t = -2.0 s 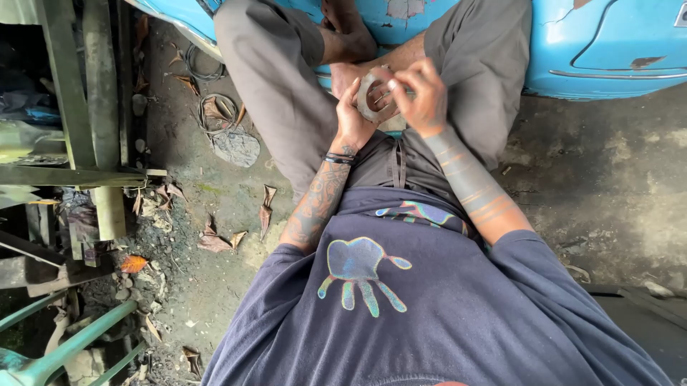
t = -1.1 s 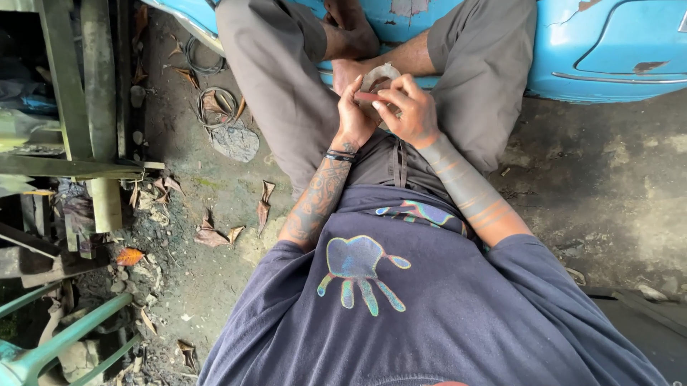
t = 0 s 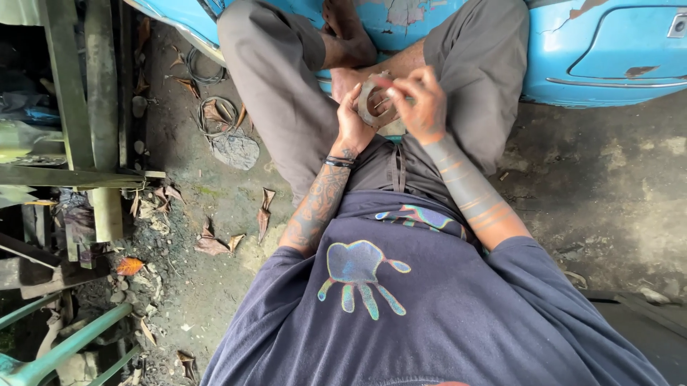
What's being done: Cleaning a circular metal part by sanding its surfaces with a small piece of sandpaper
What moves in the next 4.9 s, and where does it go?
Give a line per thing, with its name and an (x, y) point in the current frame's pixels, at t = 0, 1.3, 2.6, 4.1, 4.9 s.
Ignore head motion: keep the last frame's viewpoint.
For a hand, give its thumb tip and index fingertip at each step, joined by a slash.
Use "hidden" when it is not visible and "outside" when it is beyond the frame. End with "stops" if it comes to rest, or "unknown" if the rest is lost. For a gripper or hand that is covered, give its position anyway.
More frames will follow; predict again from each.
reddish sandpaper strip: (390, 86) (377, 96) (395, 79) (393, 79) (391, 83)
right hand: (390, 91)/(395, 85) (376, 102)/(381, 97) (397, 82)/(404, 79) (396, 84)/(401, 81) (390, 86)/(398, 85)

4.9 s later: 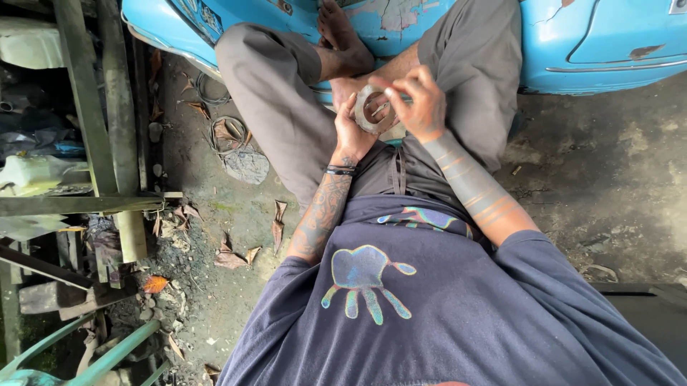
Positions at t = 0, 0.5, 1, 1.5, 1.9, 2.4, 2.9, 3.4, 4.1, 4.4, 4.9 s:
reddish sandpaper strip: (388, 87) (371, 104) (386, 85) (392, 83) (383, 95) (370, 114) (392, 84) (370, 114) (382, 95) (394, 83) (376, 99)
right hand: (387, 90)/(394, 88) (375, 108)/(379, 102) (386, 90)/(392, 90) (391, 87)/(398, 85) (383, 99)/(390, 97) (371, 116)/(375, 113) (391, 89)/(399, 87) (373, 116)/(375, 114) (383, 99)/(390, 98) (393, 86)/(400, 85) (377, 106)/(383, 104)

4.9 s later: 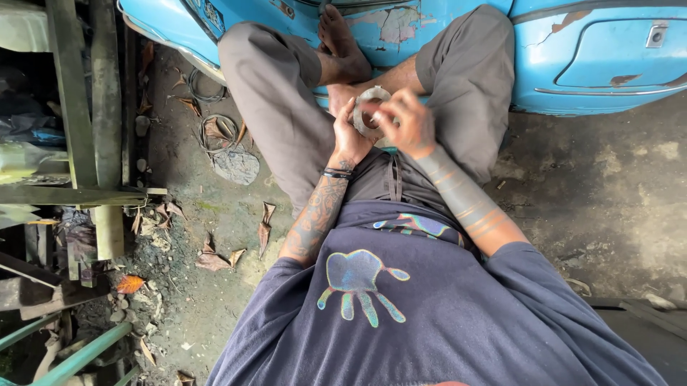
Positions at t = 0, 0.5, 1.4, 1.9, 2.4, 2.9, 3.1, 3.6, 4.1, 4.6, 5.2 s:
reddish sandpaper strip: (376, 107) (369, 115) (391, 94) (374, 113) (391, 96) (375, 116) (394, 95) (380, 108) (376, 110) (393, 95) (385, 110)
right hand: (376, 114)/(381, 112) (370, 121)/(376, 118) (390, 98)/(396, 95) (375, 118)/(378, 113) (389, 100)/(394, 96) (374, 119)/(379, 115) (392, 100)/(397, 95) (377, 110)/(379, 106) (374, 114)/(377, 108) (388, 100)/(388, 87) (373, 114)/(369, 105)

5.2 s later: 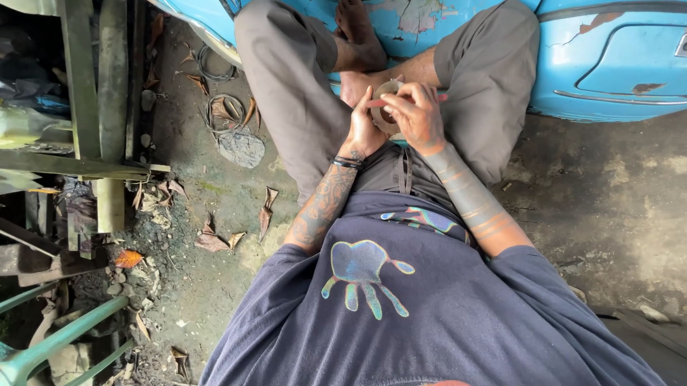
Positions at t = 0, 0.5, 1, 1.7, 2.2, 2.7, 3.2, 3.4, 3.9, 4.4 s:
reddish sandpaper strip: (395, 102) (411, 87) (412, 88) (417, 82) (400, 97) (396, 102) (413, 86) (398, 98) (402, 92) (410, 85)
right hand: (383, 105)/(379, 95) (401, 89)/(397, 80) (402, 93)/(397, 83) (410, 85)/(407, 75) (391, 101)/(387, 91) (387, 103)/(383, 95) (405, 87)/(402, 77) (388, 100)/(385, 90) (392, 98)/(389, 85) (405, 86)/(405, 74)

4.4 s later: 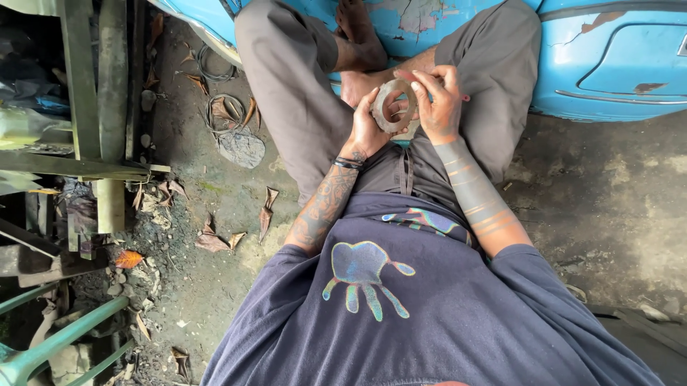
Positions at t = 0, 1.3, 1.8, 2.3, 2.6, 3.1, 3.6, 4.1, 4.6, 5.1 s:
reddish sandpaper strip: (419, 84) (417, 91) (405, 100) (413, 93) (398, 104) (414, 91) (417, 87) (402, 101) (409, 93) (414, 90)
left hand: (373, 90)/(402, 91) (374, 89)/(402, 95) (386, 87)/(387, 109) (377, 84)/(408, 95) (376, 85)/(398, 92) (379, 88)/(396, 96) (372, 90)/(403, 95) (374, 86)/(401, 96) (377, 88)/(401, 100) (383, 92)/(407, 96)
right hand: (413, 84)/(414, 72) (408, 94)/(409, 83) (397, 101)/(393, 92) (402, 95)/(400, 86) (388, 106)/(385, 98) (404, 92)/(401, 84) (410, 88)/(411, 79) (394, 105)/(394, 94) (399, 95)/(397, 86) (408, 88)/(406, 80)

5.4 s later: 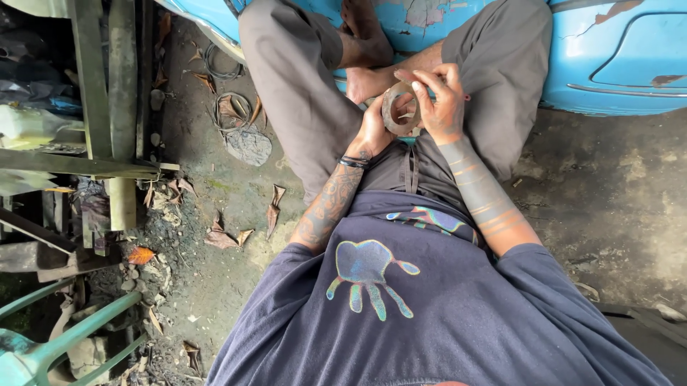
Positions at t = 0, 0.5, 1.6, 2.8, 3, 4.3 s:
reddish sandpaper strip: (420, 83) (416, 87) (419, 86) (419, 84) (406, 102) (407, 94)
right hand: (414, 83)/(412, 73) (409, 91)/(409, 80) (412, 84)/(411, 76) (411, 84)/(411, 74) (396, 101)/(394, 92) (398, 96)/(395, 86)

